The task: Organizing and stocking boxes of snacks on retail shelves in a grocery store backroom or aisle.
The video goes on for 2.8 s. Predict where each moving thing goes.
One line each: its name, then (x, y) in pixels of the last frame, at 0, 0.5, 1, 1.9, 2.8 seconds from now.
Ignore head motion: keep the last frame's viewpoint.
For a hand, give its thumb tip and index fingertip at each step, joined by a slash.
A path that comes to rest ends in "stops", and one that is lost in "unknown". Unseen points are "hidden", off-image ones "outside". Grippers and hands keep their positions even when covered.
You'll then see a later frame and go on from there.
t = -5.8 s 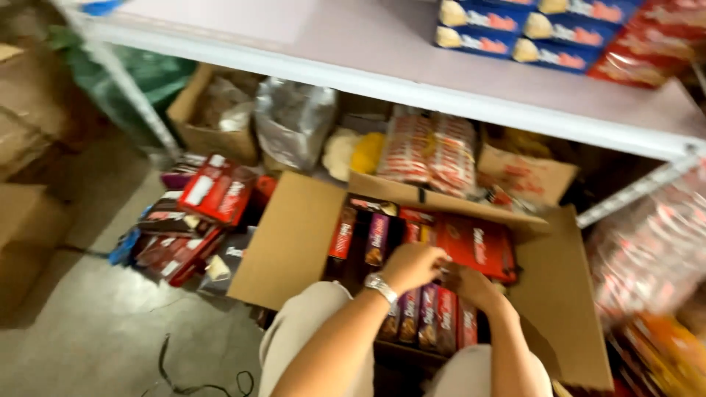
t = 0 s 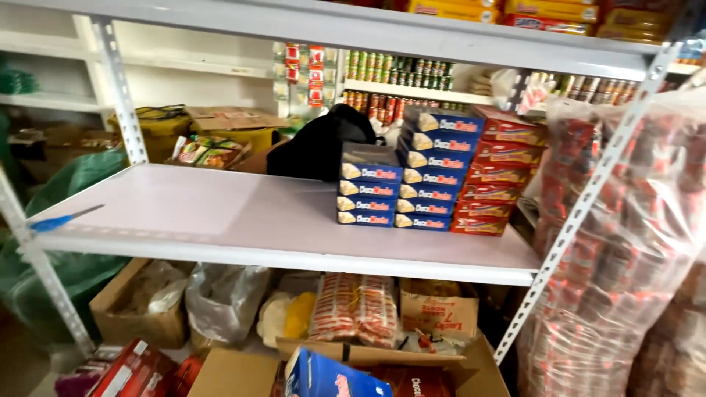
blue ChocoMucho box: hidden hidden (352, 258) (375, 151) (382, 160)

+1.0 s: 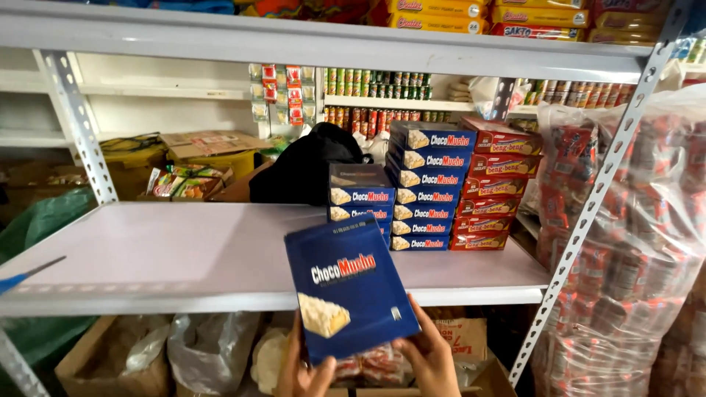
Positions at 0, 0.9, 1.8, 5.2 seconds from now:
blue ChocoMucho box: (349, 287) (363, 168) (373, 176) (373, 176)
right hand: (395, 342)/(410, 297) (384, 189)/(391, 176) (379, 317)/(378, 311) outside

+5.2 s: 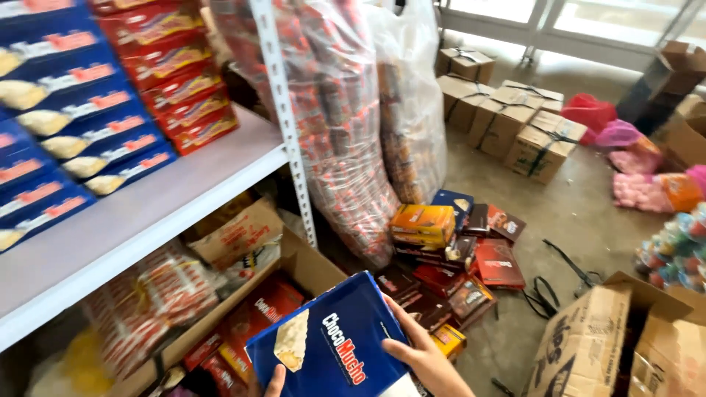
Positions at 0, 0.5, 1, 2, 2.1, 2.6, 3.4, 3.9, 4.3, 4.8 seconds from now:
blue ChocoMucho box: (329, 344) (193, 368) outside outside outside outside outside stops
right hand: (388, 334)/(385, 298) outside/(261, 322) outside/(155, 390) outside outside outside (24, 137)/(7, 105) (33, 134)/(24, 103) outside (13, 140)/(30, 104)

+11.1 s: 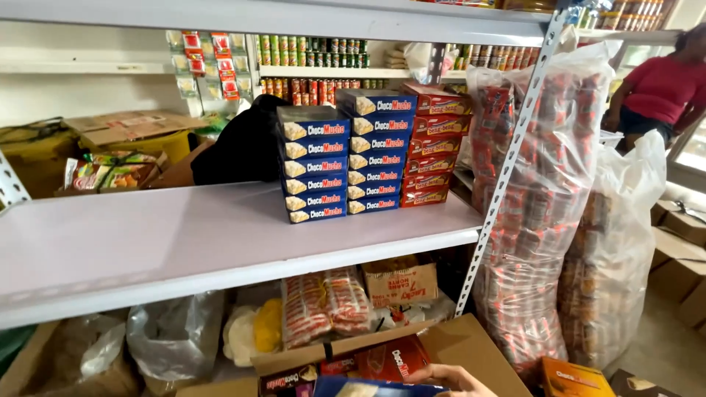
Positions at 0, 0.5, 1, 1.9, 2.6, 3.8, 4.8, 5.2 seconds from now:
blue ChocoMucho box: (375, 388) (328, 326) (284, 269) (309, 107) stops

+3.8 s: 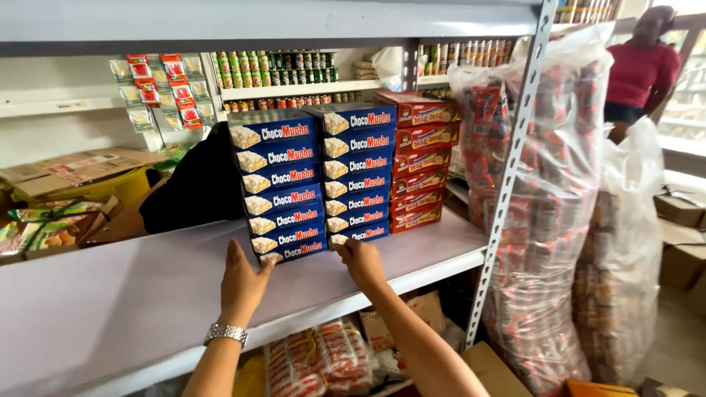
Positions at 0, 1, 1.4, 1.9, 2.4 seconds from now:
left hand: (273, 259)/(231, 240) (238, 203)/(227, 196) (235, 193)/(228, 192) stops
right hand: (335, 246)/(343, 257) (302, 206)/(313, 180) (306, 208)/(319, 179) (302, 209)/(317, 177) (311, 197)/(315, 176)

